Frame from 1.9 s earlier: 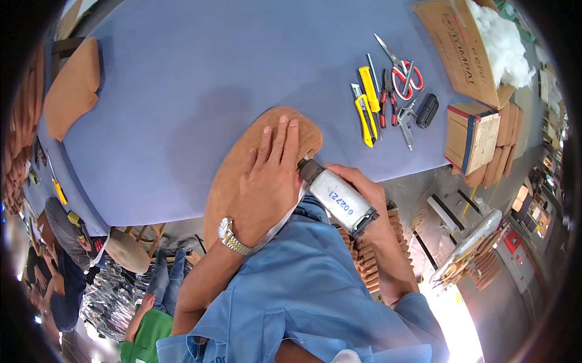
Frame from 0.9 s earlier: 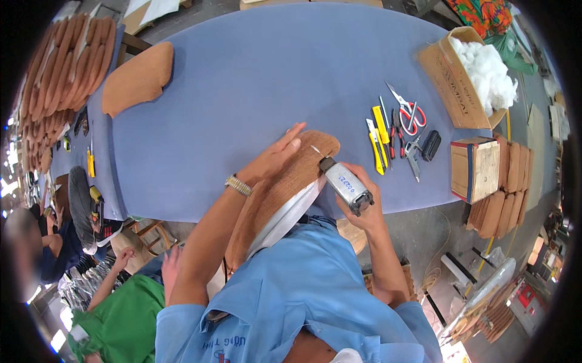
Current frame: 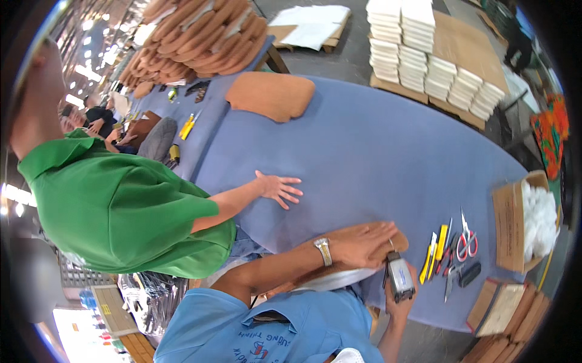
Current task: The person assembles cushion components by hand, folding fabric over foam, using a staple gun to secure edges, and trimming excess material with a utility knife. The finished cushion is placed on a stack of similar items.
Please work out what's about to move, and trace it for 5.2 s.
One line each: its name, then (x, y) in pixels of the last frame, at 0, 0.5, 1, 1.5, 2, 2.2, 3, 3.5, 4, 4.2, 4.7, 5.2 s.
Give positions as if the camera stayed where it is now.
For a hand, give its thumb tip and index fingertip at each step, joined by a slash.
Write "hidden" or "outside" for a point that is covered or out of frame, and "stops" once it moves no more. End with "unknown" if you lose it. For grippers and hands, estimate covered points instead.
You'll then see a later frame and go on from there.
brown fabric-covered cushion: (329, 261) (342, 255) (346, 259) (346, 258) (350, 257) (350, 257) (354, 257) (345, 253) (343, 259) (344, 257) (344, 252) (345, 248)
silver pneumatic staple gun: (399, 275) (396, 278) (389, 283) (385, 280) (388, 281) (387, 280) (390, 275) (394, 276) (395, 279) (395, 280) (386, 286) (388, 286)
left hand: (382, 266)/(394, 230) (414, 201)/(416, 212) (426, 230)/(419, 251) (418, 248)/(418, 253) (415, 244)/(424, 238) (415, 242)/(424, 237) (420, 237)/(426, 235) (394, 216)/(400, 207) (378, 263)/(389, 230) (374, 262)/(387, 231) stops
right hand: (388, 282)/(402, 264) (384, 286)/(401, 261) (377, 286)/(396, 264) (374, 288)/(396, 264) (378, 282)/(401, 264) (377, 281)/(399, 264) (379, 279)/(400, 256) (382, 283)/(402, 259) (384, 282)/(402, 261) (383, 283)/(402, 263) (375, 287)/(393, 268) (377, 287)/(394, 265)

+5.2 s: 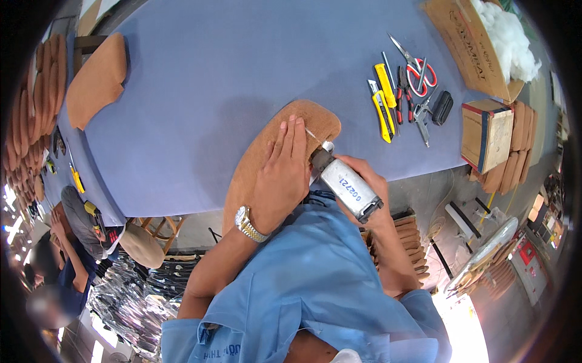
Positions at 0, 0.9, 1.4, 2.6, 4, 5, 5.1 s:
brown fabric-covered cushion: (264, 174) (270, 186) (269, 183) (265, 183) (262, 182) (267, 181) (267, 181)
silver pneumatic staple gun: (347, 185) (344, 184) (339, 173) (339, 191) (333, 198) (330, 205) (329, 207)
left hand: (305, 164)/(298, 120) (302, 160)/(301, 115) (294, 156)/(290, 121) (298, 175)/(282, 134) (298, 175)/(290, 132) (290, 190)/(272, 149) (290, 192)/(272, 151)
right hand: (335, 193)/(338, 156) (331, 197)/(335, 158) (331, 188)/(333, 155) (329, 207)/(330, 165) (321, 210)/(321, 172) (323, 211)/(321, 180) (323, 214)/(321, 183)

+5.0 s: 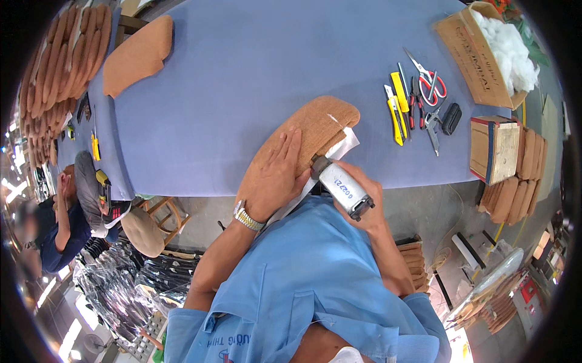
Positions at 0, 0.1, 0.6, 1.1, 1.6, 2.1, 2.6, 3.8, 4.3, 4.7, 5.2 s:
brown fabric-covered cushion: (286, 159) (286, 159) (284, 153) (284, 154) (289, 162) (287, 158) (286, 155) (286, 167) (253, 150) (254, 153) (265, 153)
silver pneumatic staple gun: (343, 186) (342, 186) (338, 184) (335, 186) (334, 177) (334, 184) (328, 185) (283, 163) (265, 161) (295, 144) (304, 138)
left hand: (306, 172)/(295, 129) (305, 173)/(295, 130) (300, 169)/(295, 123) (299, 171)/(297, 126) (285, 150)/(286, 128) (301, 170)/(286, 132) (299, 171)/(285, 131) (291, 179)/(310, 144) (246, 153)/(256, 125) (235, 130)/(251, 114) (252, 117)/(265, 101)
right hand: (335, 193)/(337, 159) (334, 195)/(336, 161) (329, 193)/(333, 159) (324, 196)/(327, 163) (325, 189)/(326, 155) (325, 191)/(325, 158) (321, 196)/(321, 161) (278, 176)/(286, 155) (265, 176)/(276, 143) (283, 160)/(291, 135) (293, 157)/(292, 133)

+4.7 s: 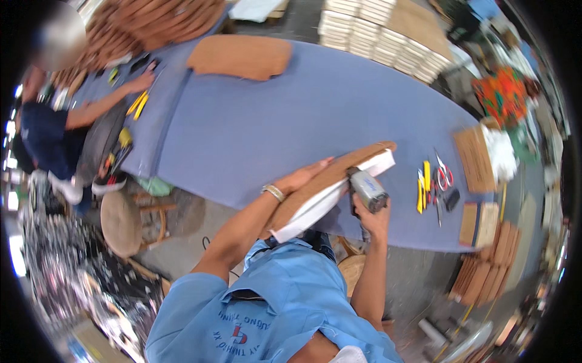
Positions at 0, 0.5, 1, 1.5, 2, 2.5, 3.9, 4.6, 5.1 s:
brown fabric-covered cushion: (326, 188) (332, 192) (340, 191) (339, 188) stops
silver pneumatic staple gun: (367, 189) (377, 186) (375, 195) (374, 202) (374, 209) (372, 210) (367, 217) (366, 220) (365, 222)
left hand: (326, 162)/(332, 157) (342, 158)/(344, 153) (348, 190)/(338, 162) (343, 197)/(334, 166) (342, 201)/(335, 166) (336, 199)/(338, 166) (336, 210)/(327, 178) (335, 215)/(329, 179) (333, 214)/(330, 178)
right hand: (355, 198)/(365, 182) (365, 197)/(367, 180) (368, 205)/(370, 179) (367, 213)/(368, 185) (367, 217)/(368, 189) (364, 220)/(365, 193) (360, 226)/(362, 198) (358, 231)/(357, 203) (357, 231)/(356, 204)

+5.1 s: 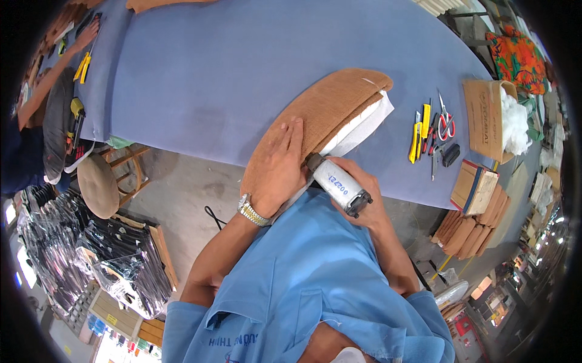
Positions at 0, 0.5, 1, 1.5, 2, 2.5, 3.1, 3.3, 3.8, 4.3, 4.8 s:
brown fabric-covered cushion: (308, 130) (303, 137) (306, 132) (303, 131) (308, 127) (317, 121) (323, 119) (320, 117) stops
silver pneumatic staple gun: (339, 183) (335, 178) (334, 180) (329, 182) (328, 181) (344, 157) (343, 161) (340, 170) (338, 177) stops
left hand: (301, 164)/(297, 119) (286, 137)/(287, 111) (302, 169)/(287, 127) (300, 167)/(285, 125) (296, 164)/(288, 123) (315, 149)/(318, 109) (310, 153)/(296, 113) (302, 157)/(290, 116) (304, 162)/(289, 119) (303, 163)/(290, 121) (309, 166)/(300, 116)
right hand: (329, 194)/(329, 158) (325, 189)/(327, 155) (325, 189)/(327, 156) (321, 193)/(322, 159) (322, 195)/(320, 160) (334, 169)/(337, 137) (335, 172)/(337, 140) (331, 179)/(333, 147) (329, 190)/(329, 152) (327, 195)/(326, 159) (329, 193)/(325, 158)

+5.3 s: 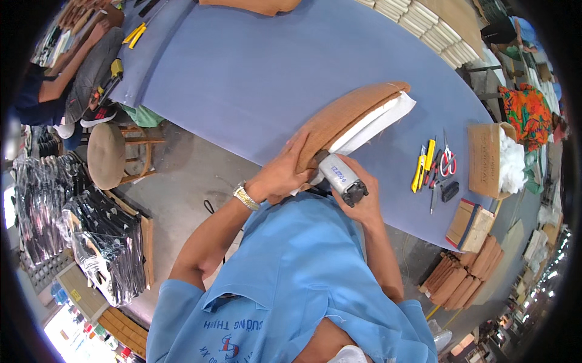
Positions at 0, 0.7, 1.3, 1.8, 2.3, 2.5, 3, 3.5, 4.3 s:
silver pneumatic staple gun: (341, 177) (338, 191) (334, 194) (331, 197) (326, 197) (326, 204) (322, 204) (318, 209) (312, 209)
left hand: (314, 175)/(305, 132) (308, 180)/(305, 137) (306, 182)/(304, 137) (307, 186)/(306, 138) (297, 190)/(292, 141) (293, 190)/(291, 144) (292, 190)/(289, 144) (294, 194)/(291, 147) (281, 197)/(287, 152)
right hand: (334, 188)/(337, 157) (331, 200)/(333, 169) (324, 206)/(329, 172) (322, 207)/(326, 176) (317, 206)/(324, 174) (315, 212)/(322, 180) (311, 214)/(319, 181) (310, 214)/(315, 183) (303, 221)/(308, 185)

